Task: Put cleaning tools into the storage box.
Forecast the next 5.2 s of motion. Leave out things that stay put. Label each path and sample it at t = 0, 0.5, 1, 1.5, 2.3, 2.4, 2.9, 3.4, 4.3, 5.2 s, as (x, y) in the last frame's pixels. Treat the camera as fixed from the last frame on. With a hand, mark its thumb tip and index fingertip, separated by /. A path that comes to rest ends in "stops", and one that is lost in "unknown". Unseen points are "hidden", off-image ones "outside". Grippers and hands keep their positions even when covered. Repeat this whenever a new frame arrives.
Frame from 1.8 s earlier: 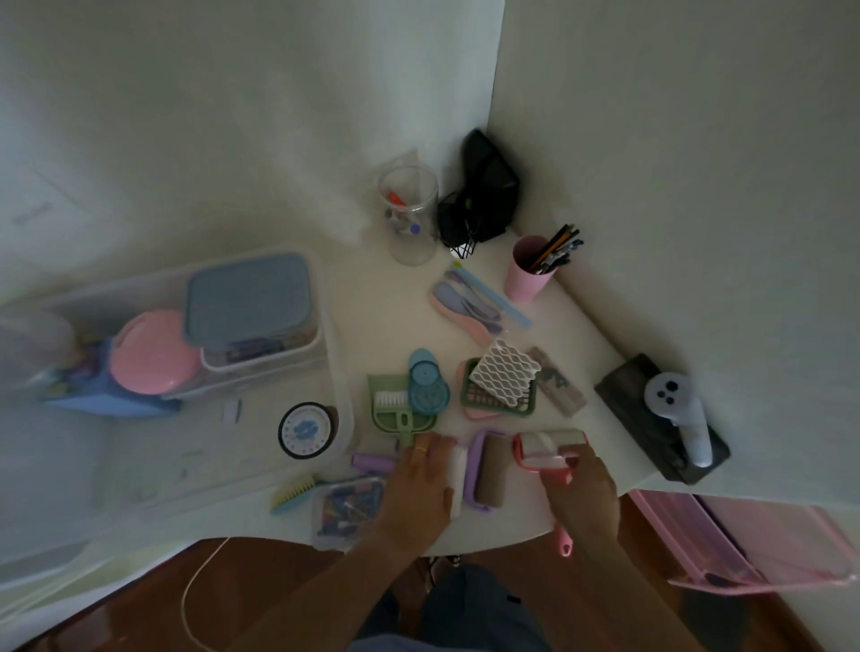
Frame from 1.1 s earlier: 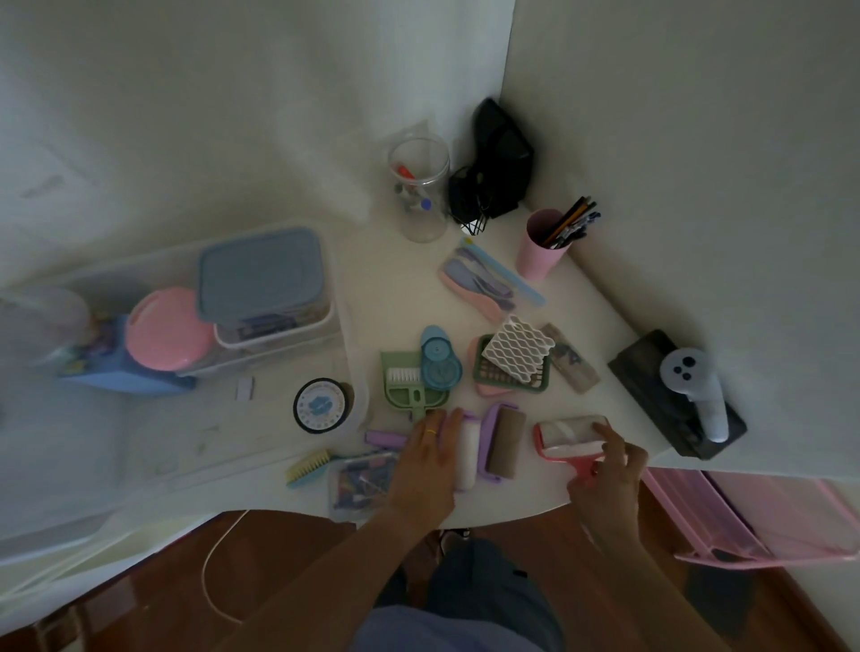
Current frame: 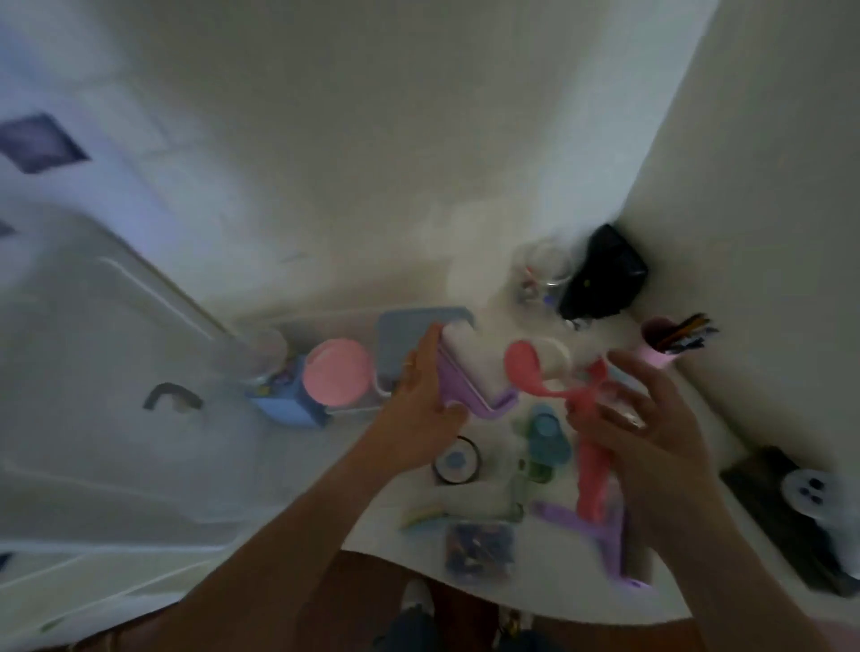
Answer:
purple lint roller with white roll: (469, 372) (303, 460) (339, 462) (348, 466) stops
red lint roller: (580, 399) (336, 440) (364, 443) (310, 456) (290, 464) (288, 462) (299, 462) stops
purple lint roller with brown core: (618, 540) (618, 540) (618, 540) (618, 540) (618, 540) (618, 540) (618, 540) (629, 540) (344, 427) (330, 459)
left hand: (464, 406)/(436, 326) (276, 475)/(308, 420) (310, 473)/(323, 453) (275, 449)/(282, 435) (271, 482)/(289, 431) (279, 475)/(292, 420) (581, 500)/(578, 457) (574, 559)/(584, 550) (303, 448)/(308, 428) (261, 468)/(273, 452)
right hand: (577, 414)/(602, 360) (345, 455)/(346, 443) (369, 452)/(370, 449) (328, 466)/(320, 452) (337, 464)/(328, 448) (338, 458)/(329, 439) (635, 529)/(640, 507) (639, 565)/(662, 526) (347, 439)/(354, 434) (335, 477)/(361, 459)

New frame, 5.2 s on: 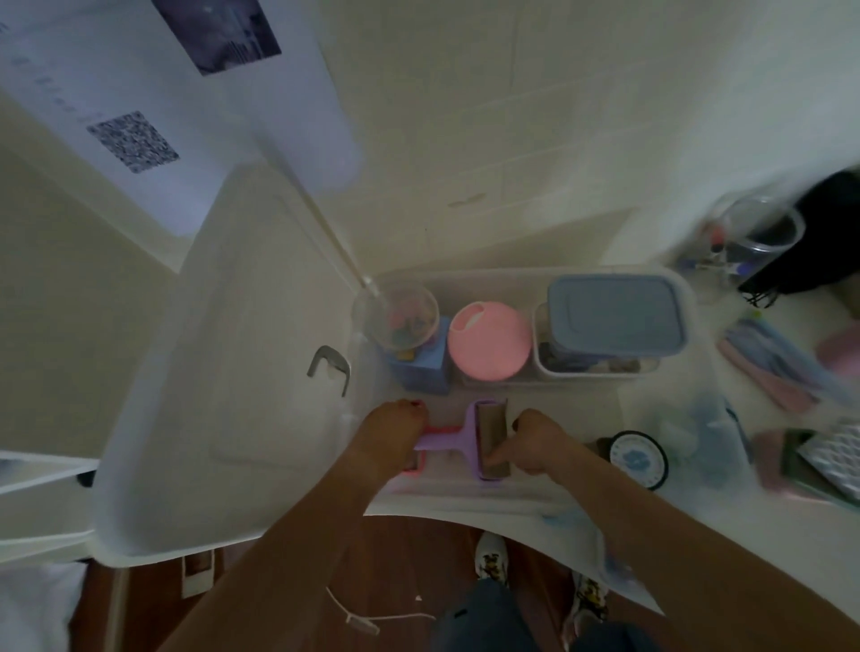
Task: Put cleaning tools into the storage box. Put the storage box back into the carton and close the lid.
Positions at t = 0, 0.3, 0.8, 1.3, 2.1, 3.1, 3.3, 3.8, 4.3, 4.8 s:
purple lint roller with brown core: (478, 440) (532, 454) stops
small clear box of clips: (633, 553) (633, 553) (646, 552) (659, 580) (509, 391) (496, 309) (502, 306) (516, 306) (506, 340) (579, 413)
left hand: (404, 442)/(412, 424) (523, 418)/(506, 399) (645, 583)/(649, 576) (659, 582)/(643, 586) (484, 408)/(473, 414) (475, 347)/(469, 317) (484, 350)/(486, 324) (518, 331)/(508, 288) (513, 388)/(504, 324) (581, 458)/(586, 391)
right hand: (487, 461)/(510, 442) (585, 438)/(597, 417) (709, 574)/(717, 562) (704, 609)/(729, 616) (549, 414)/(547, 391) (519, 339)/(519, 328) (520, 327)/(518, 325) (536, 372)/(539, 364) (639, 415)/(636, 391) (614, 469)/(645, 440)

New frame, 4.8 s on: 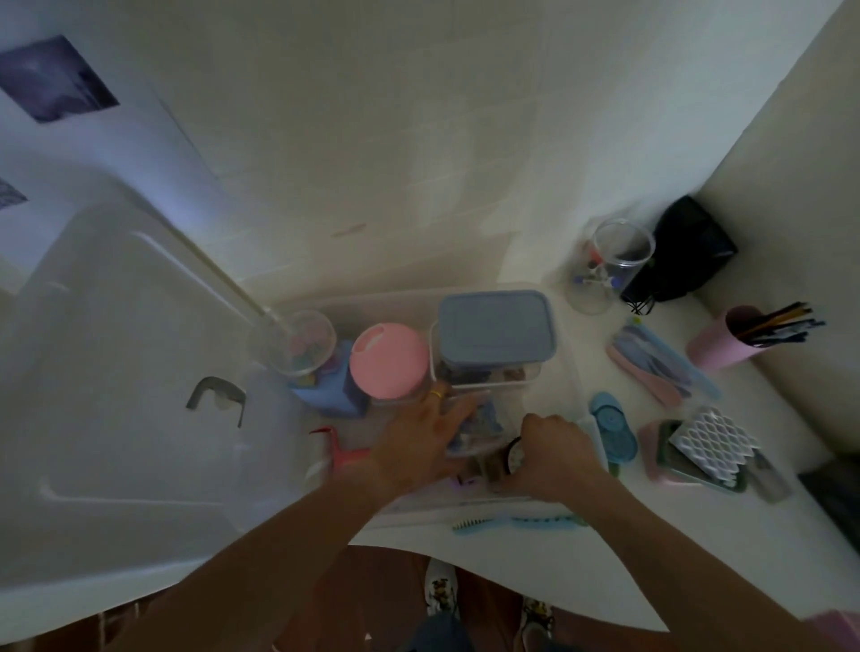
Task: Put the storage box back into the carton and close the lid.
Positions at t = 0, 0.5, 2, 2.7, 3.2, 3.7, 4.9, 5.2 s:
small clear box of clips: (476, 423) (497, 421) stops
green mini dustpan with brush: hidden hidden (620, 436) (691, 459) (592, 435) (346, 451) (328, 445) (340, 449)
left hand: (470, 465)/(473, 401) (492, 446)/(504, 411) (616, 538)/(577, 476) (639, 526)/(645, 489) (496, 444)/(483, 398) (316, 459)/(326, 442) (305, 443)/(317, 436) (327, 440)/(334, 440)
right hand: (499, 472)/(527, 442) (501, 460)/(516, 434) (684, 487)/(683, 473) (652, 456)/(655, 432) (589, 414)/(596, 375) (399, 460)/(401, 457) (407, 475)/(405, 467) (407, 461)/(411, 453)

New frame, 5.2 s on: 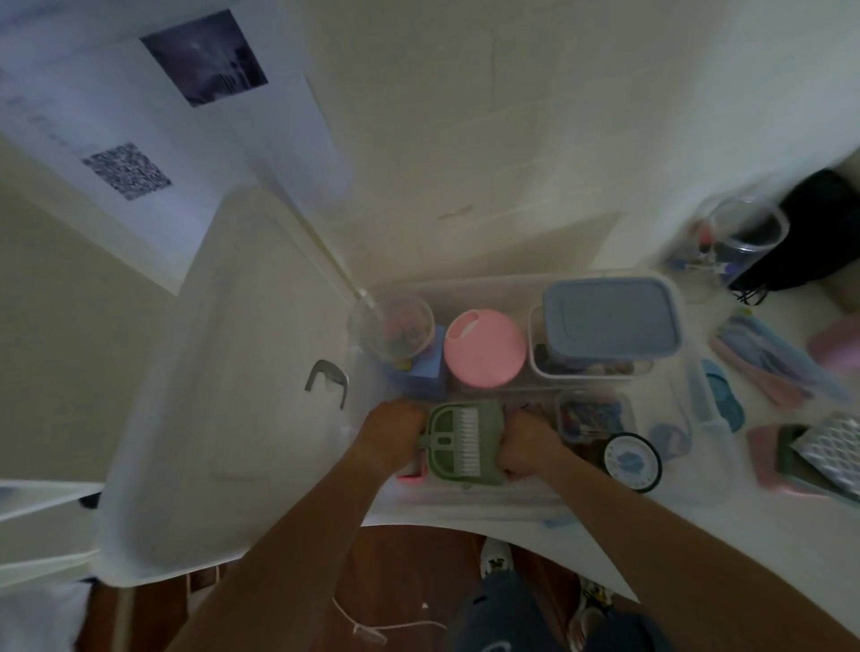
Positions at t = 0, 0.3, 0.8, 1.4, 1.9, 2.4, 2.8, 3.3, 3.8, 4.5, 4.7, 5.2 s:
purple lint roller with white roll: (482, 441) (482, 441) (482, 441) (482, 441) (482, 441) (482, 441) (482, 441) (484, 442) (495, 431) (449, 432) (431, 444) (422, 460)
red lint roller: (410, 470) (410, 470) (410, 470) (410, 470) (442, 436) (422, 435) (408, 451) (395, 426) (395, 426) (402, 486) (398, 487) (400, 478)
purple lint roller with brown core: hidden (510, 460) (518, 447) (543, 461) (531, 450) (521, 444) (516, 443) (517, 440) (534, 437) (521, 442) (496, 438) (457, 451)
green mini dustpan with brush: (461, 441) (463, 428) (451, 418) (500, 446) (512, 453) (512, 453) (512, 453) (512, 453) (512, 453) (512, 453) (478, 444) (427, 460)
left hand: (423, 426)/(427, 425) (424, 434)/(427, 421) (393, 452)/(403, 428) (456, 453)/(465, 434) (431, 445)/(437, 411) (414, 432)/(413, 420) (387, 465)/(392, 446) (446, 446)/(446, 446) (445, 446)/(456, 420) (425, 439)/(426, 409) (412, 451)/(411, 434) (424, 436)/(418, 411)
right hand: (502, 452)/(503, 442) (525, 446)/(508, 417) (525, 448)/(525, 443) (513, 479)/(501, 409) (532, 449)/(524, 438) (516, 445)/(510, 432) (512, 447)/(506, 435) (513, 451)/(507, 433) (531, 446)/(527, 433) (513, 451)/(507, 436) (484, 449)/(474, 423) (453, 455)/(445, 431)

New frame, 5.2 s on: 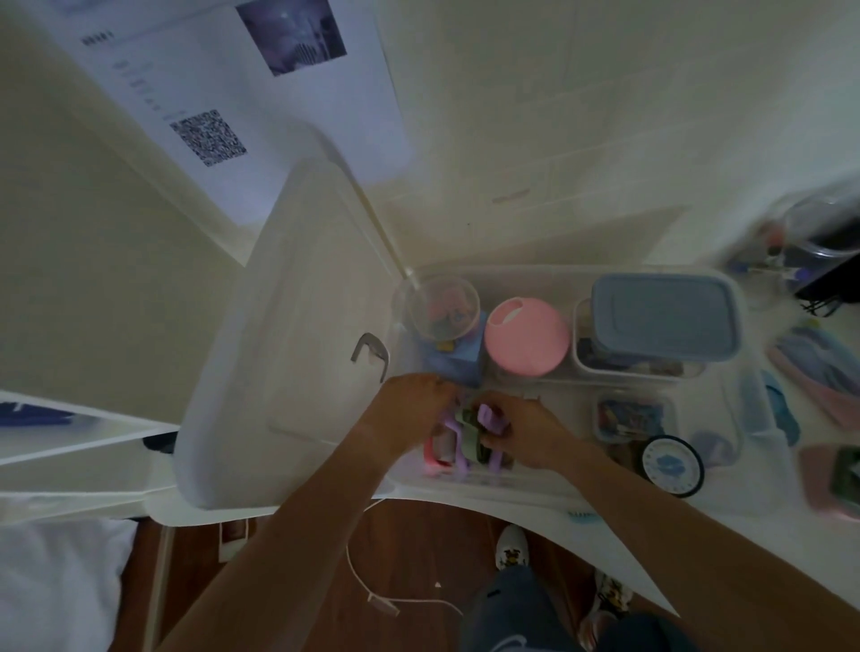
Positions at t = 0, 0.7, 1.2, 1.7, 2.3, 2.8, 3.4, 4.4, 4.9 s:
purple lint roller with white roll: (457, 440) (482, 452) stops
red lint roller: (435, 453) (465, 446) stops
green mini dustpan with brush: (472, 434) (445, 395) (473, 420) (488, 414) (497, 425) (457, 385) (466, 387) (559, 412) (541, 338)
left hand: (460, 416)/(455, 392) (426, 377)/(439, 364) (459, 405)/(458, 405) (460, 410)/(492, 366) (476, 397)/(471, 395) (428, 384)/(436, 365) (419, 381)/(438, 365) (498, 427)/(500, 417) (500, 360)/(502, 351)
right hand: (486, 439)/(480, 414) (492, 434)/(490, 420) (495, 437)/(497, 419) (503, 438)/(495, 402) (510, 434)/(503, 419) (499, 441)/(487, 424) (556, 402)/(547, 399) (545, 418)/(552, 393) (556, 369)/(557, 355)

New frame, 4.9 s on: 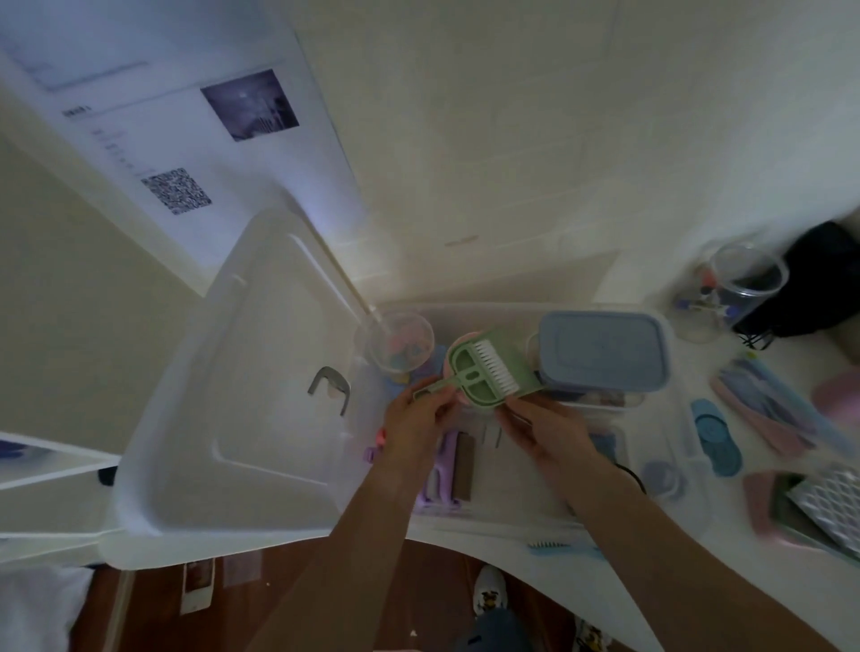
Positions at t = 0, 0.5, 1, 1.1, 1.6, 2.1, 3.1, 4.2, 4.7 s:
green mini dustpan with brush: (488, 371) (471, 379) (480, 356) stops
stacked soap dishes with white lattice: (820, 508) (820, 508) (820, 508) (820, 508) (820, 508) outside outside (514, 471) (526, 479)
left hand: (453, 393)/(454, 384) (450, 433)/(458, 429) (488, 404)/(487, 391) (489, 400)/(491, 391) (482, 432)/(467, 428) outside/(848, 470) outside (460, 493)/(469, 457) (452, 373)/(459, 403)
right hand: (505, 400)/(506, 387) (507, 389)/(507, 384) (507, 393)/(504, 390) (503, 393)/(500, 390) (533, 440)/(535, 434) outside outside (512, 478)/(504, 468) (531, 496)/(512, 435)

